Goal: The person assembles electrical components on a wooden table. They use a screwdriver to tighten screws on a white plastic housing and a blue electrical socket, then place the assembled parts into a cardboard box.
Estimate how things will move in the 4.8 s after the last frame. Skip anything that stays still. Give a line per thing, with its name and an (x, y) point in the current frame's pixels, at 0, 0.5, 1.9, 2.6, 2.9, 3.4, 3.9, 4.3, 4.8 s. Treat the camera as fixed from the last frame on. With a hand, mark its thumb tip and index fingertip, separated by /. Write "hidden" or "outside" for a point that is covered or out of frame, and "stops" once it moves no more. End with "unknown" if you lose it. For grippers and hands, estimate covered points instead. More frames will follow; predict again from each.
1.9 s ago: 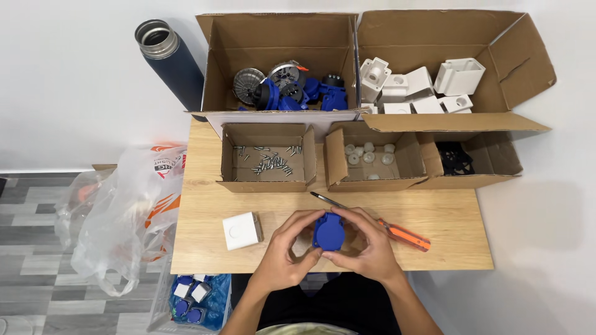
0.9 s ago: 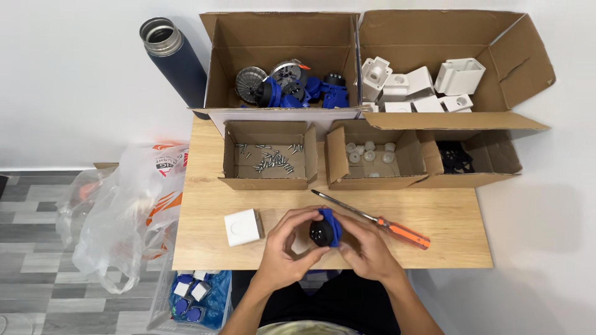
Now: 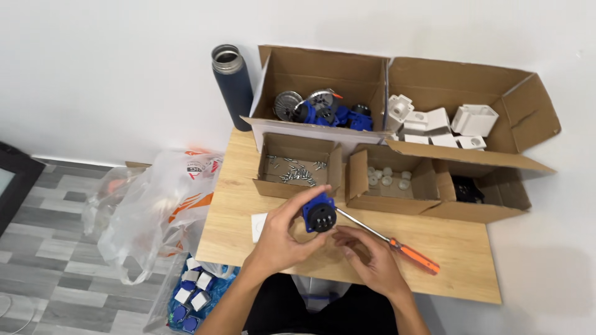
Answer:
blue socket with black terminal base: (319, 214) (289, 178) (344, 108) (344, 115) stops
white plastic housing: (260, 226) (260, 226) (260, 226) (260, 226) (282, 236) (336, 234) (334, 234) (332, 235) (329, 238)
left hand: (330, 230)/(326, 187) (321, 189)/(304, 149) (352, 130)/(350, 86) (282, 233)/(272, 198) (292, 249)/(281, 215) (322, 248)/(321, 211) (327, 249)/(325, 207) (329, 250)/(323, 205) (327, 253)/(324, 213)
right hand: (343, 247)/(336, 228) (342, 245)/(336, 228) (342, 247)/(335, 231) (341, 245)/(335, 229) (338, 248)/(331, 234) (341, 250)/(354, 224) (344, 251)/(349, 216) (336, 254)/(346, 221) (345, 249)/(341, 211)

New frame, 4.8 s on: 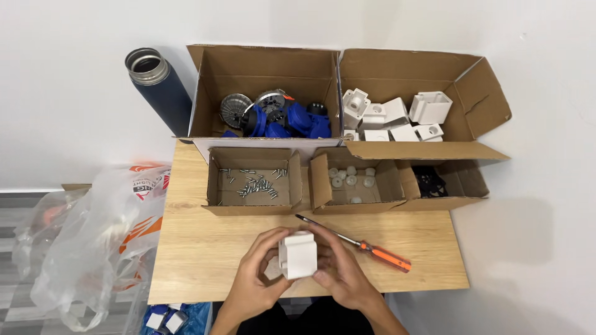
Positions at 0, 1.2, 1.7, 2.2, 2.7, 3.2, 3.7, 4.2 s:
white plastic housing: (298, 255) (302, 256) (305, 262) (303, 262) (307, 265) (306, 264) (302, 257) (359, 213)
left hand: (297, 273)/(289, 231) (302, 282)/(300, 243) (300, 278)/(297, 233) (296, 278)/(293, 243) (305, 284)/(302, 243) (306, 288)/(303, 246) (305, 285)/(290, 238) (305, 275)/(299, 242)
right hand: (314, 273)/(306, 225) (306, 266)/(307, 230) (307, 274)/(310, 252) (306, 271)/(308, 231) (318, 286)/(318, 250) (314, 282)/(314, 253) (317, 270)/(315, 235) (369, 234)/(383, 194)

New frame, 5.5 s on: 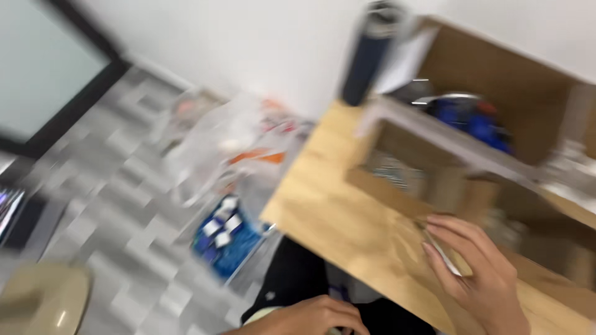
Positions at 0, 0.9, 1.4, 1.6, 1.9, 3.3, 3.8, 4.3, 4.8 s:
assembled white and blue socket: hidden hidden hidden hidden (242, 261) outside outside (429, 333) (428, 334)
left hand: outside (243, 239)/(240, 241) (247, 248)/(241, 244) (250, 256)/(239, 249) (252, 259)/(238, 249) (419, 334)/(419, 306) (416, 334)/(412, 300) (415, 328)/(404, 296) (420, 332)/(413, 301)

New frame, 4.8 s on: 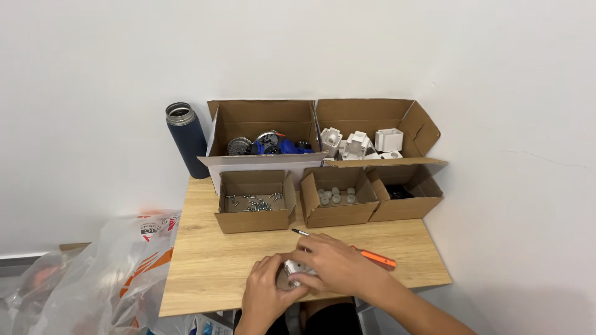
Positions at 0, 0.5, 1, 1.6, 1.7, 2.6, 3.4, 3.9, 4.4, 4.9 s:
assembled white and blue socket: (297, 272) (296, 271) (304, 267) (306, 266) (303, 264) (291, 260) stops
orange-handled screwdriver: (357, 250) (357, 250) (357, 250) (357, 250) (357, 250) (377, 287) (372, 291) (370, 288) (372, 287) (371, 281)
left hand: (302, 279)/(289, 261) (307, 278)/(293, 260) (316, 282)/(294, 259) (311, 278)/(297, 247) (305, 273)/(297, 241) (308, 276)/(304, 249) stops
right hand: (296, 276)/(293, 262) (296, 272)/(298, 265) (315, 248)/(306, 246) (354, 194)/(331, 183) (363, 195)/(348, 189) (386, 297)/(384, 286) (384, 302)/(378, 288) (377, 304)/(372, 285) (394, 278)/(379, 293) (390, 298)/(394, 292)

